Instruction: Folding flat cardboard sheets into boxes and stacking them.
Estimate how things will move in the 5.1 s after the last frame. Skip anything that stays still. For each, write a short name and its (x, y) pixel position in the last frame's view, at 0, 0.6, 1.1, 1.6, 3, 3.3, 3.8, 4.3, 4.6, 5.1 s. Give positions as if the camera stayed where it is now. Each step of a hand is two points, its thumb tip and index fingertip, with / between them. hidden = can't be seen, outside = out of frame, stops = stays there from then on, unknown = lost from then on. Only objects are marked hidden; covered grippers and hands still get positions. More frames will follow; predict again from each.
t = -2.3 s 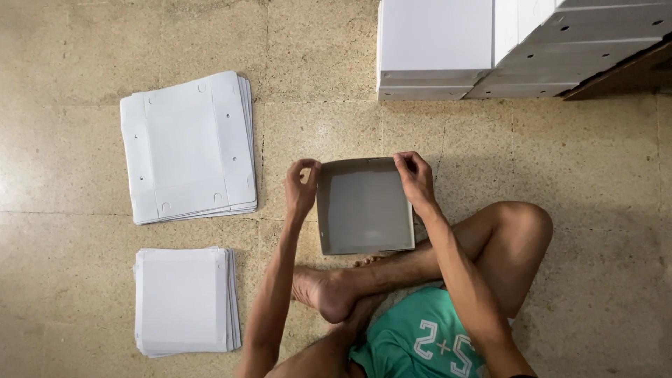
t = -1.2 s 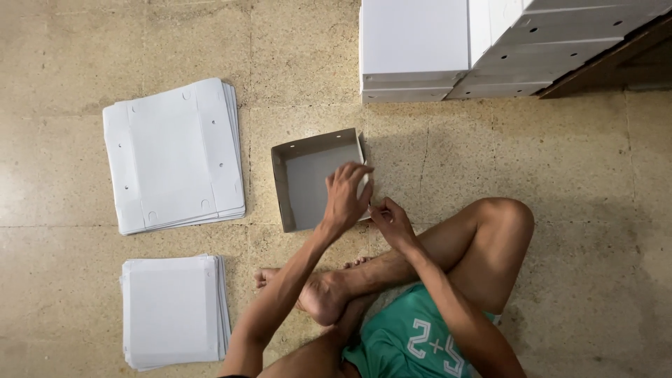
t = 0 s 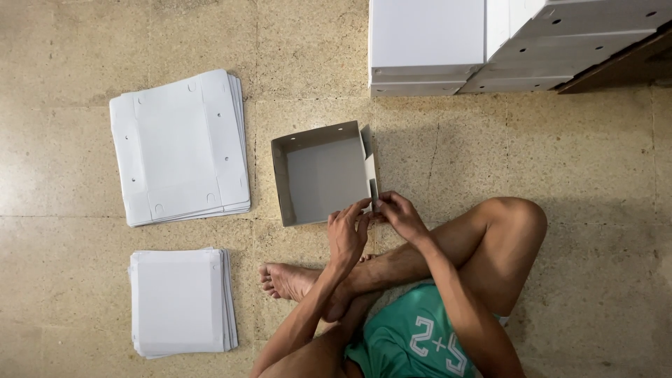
open white cardboard box with grey interior: (323, 175) (322, 174) (320, 174) (321, 174) (328, 178) (341, 187) (343, 195) (344, 193) stops
left hand: (369, 214)/(370, 201) (366, 213)/(367, 201) (364, 212)/(367, 200) (365, 213)/(364, 199) (370, 222)/(364, 203) (360, 222)/(354, 202) (304, 229)/(302, 233) stops
right hand: (373, 204)/(371, 203) (377, 202)/(375, 208) (373, 200)/(373, 207) (373, 200)/(375, 207) (372, 208)/(379, 213) (380, 223)/(389, 237) (386, 225)/(399, 233) (386, 225)/(398, 229) (387, 223)/(398, 226) (386, 218)/(400, 220)

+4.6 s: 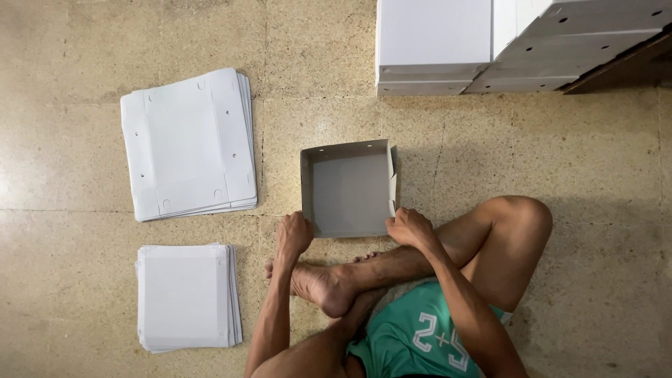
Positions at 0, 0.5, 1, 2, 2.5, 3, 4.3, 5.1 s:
left hand: (305, 224)/(304, 229) (306, 222)/(305, 230) (308, 221)/(306, 229) (310, 221)/(310, 232) (316, 213)/(298, 201) (399, 161)/(388, 160) (388, 171)/(390, 170) (390, 173)/(390, 161)
right hand: (391, 221)/(401, 225) (390, 216)/(403, 219) (390, 216)/(405, 218) (393, 218)/(408, 222) (397, 205)/(413, 218) (404, 162)/(402, 166) (394, 163)/(393, 174) (399, 165)/(394, 173)

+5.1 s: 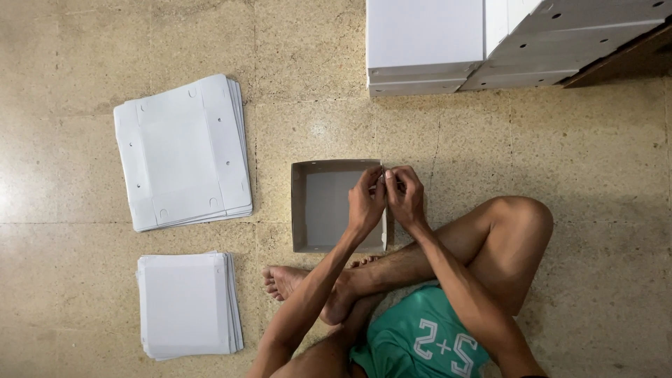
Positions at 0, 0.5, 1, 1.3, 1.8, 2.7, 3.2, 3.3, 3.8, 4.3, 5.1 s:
open white cardboard box with grey interior: (338, 206) (340, 206) (339, 208) (338, 212) (338, 202) (333, 170) (330, 168) (330, 168) (329, 163) (327, 180) (332, 168)
left hand: (381, 179)/(381, 167) (346, 179)/(352, 169) (292, 167)/(307, 162) (291, 165)/(307, 166) (282, 164)/(274, 151) (316, 222)/(303, 197) (312, 222)/(301, 196) (311, 222)/(299, 197) (308, 214)/(282, 197) (299, 214)/(274, 199) (314, 218)/(301, 192)
right hand: (390, 171)/(385, 179) (389, 172)/(388, 166) (378, 162)/(368, 157) (379, 162)/(371, 166) (389, 160)/(379, 160) (379, 203)/(379, 174) (375, 204)/(378, 176) (374, 207)/(378, 175) (373, 203)/(376, 179) (366, 221)/(375, 221) (377, 199)/(379, 172)

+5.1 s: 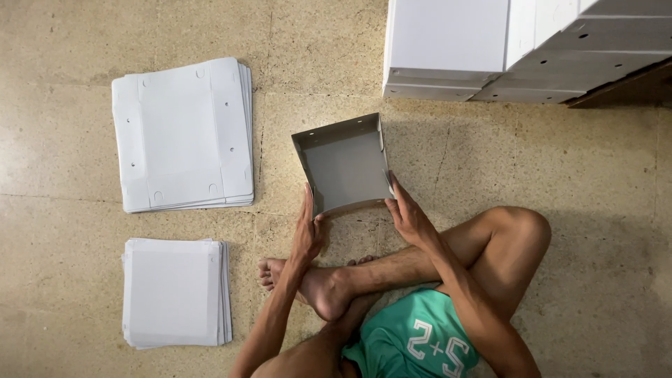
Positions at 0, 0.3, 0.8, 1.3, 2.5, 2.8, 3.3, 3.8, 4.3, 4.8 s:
open white cardboard box with grey interior: (343, 164) (342, 165) (343, 163) (344, 160) (349, 149) (347, 149) (346, 151) (345, 152) (341, 149) (323, 155)
left hand: (321, 212)/(309, 185) (318, 217)/(311, 185) (319, 210)/(310, 184) (316, 208)/(306, 183) (334, 209)/(307, 187) (351, 214)/(311, 184) (316, 205)/(311, 184) (314, 204)/(312, 186) (306, 202)/(277, 187) (305, 203)/(290, 182)
right hand: (387, 199)/(389, 172) (385, 197)/(386, 172) (385, 195)/(387, 173) (382, 195)/(390, 171) (400, 187)/(416, 158) (397, 188)/(408, 149) (387, 192)/(389, 167) (388, 188)/(385, 167) (379, 197)/(383, 178) (383, 198)/(396, 193)

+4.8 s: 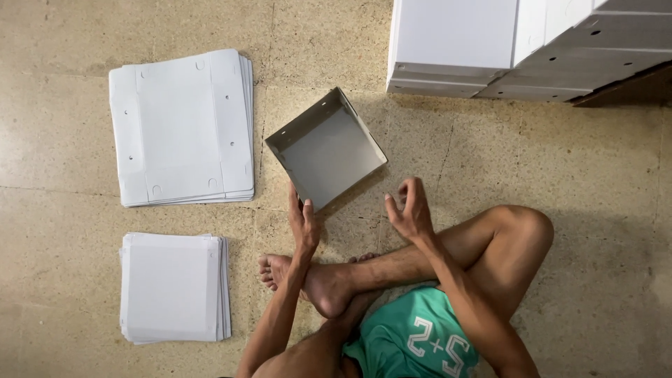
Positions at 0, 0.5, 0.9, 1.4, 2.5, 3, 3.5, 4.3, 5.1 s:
open white cardboard box with grey interior: (327, 151) (350, 164) (348, 161) (350, 158) (351, 156) (352, 152) (352, 151) (340, 165) (352, 150)
left hand: (307, 199)/(292, 178) (325, 212)/(310, 177) (320, 206)/(311, 176) (316, 203)/(304, 177) (331, 212)/(315, 181) (320, 201)/(318, 177) (321, 200)/(319, 177) (311, 203)/(290, 175) (323, 202)/(317, 175)
right hand: (386, 195)/(399, 191) (384, 198)/(397, 167) (384, 196)/(392, 169) (382, 191)/(393, 163) (398, 195)/(409, 161) (389, 193)/(394, 167) (389, 190)/(395, 164) (396, 195)/(401, 170) (396, 190)/(397, 163)

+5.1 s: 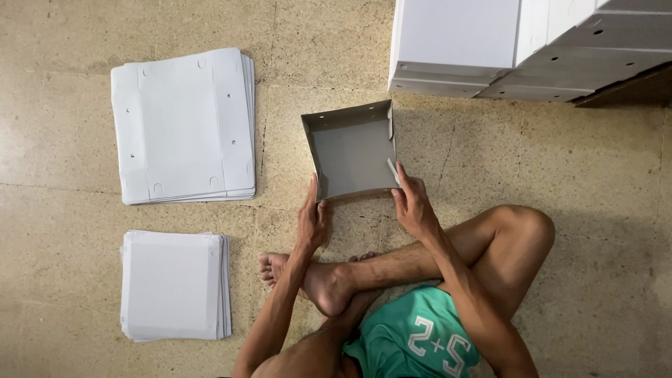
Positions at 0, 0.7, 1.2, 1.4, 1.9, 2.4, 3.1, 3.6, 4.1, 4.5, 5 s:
open white cardboard box with grey interior: (352, 149) (333, 150) (355, 153) (354, 153) (346, 159) (342, 157) (341, 158) (342, 165) stops
left hand: (323, 201)/(316, 173) (321, 197)/(281, 181) (341, 203)/(316, 173) (329, 206)/(316, 179) (316, 203)/(291, 180) (310, 199)/(299, 178) (313, 199)/(299, 181) (250, 266)/(240, 251) (213, 325)/(180, 323) (213, 319)/(183, 314) (210, 320)/(181, 314)
right hand: (396, 189)/(397, 162) (366, 216)/(371, 225) (398, 195)/(411, 156) (394, 196)/(399, 165) (372, 205)/(390, 172) (375, 199)/(384, 175) (381, 194)/(383, 176) (370, 205)/(389, 193) (241, 255)/(227, 238) (211, 255)/(205, 230) (197, 249)/(204, 232)

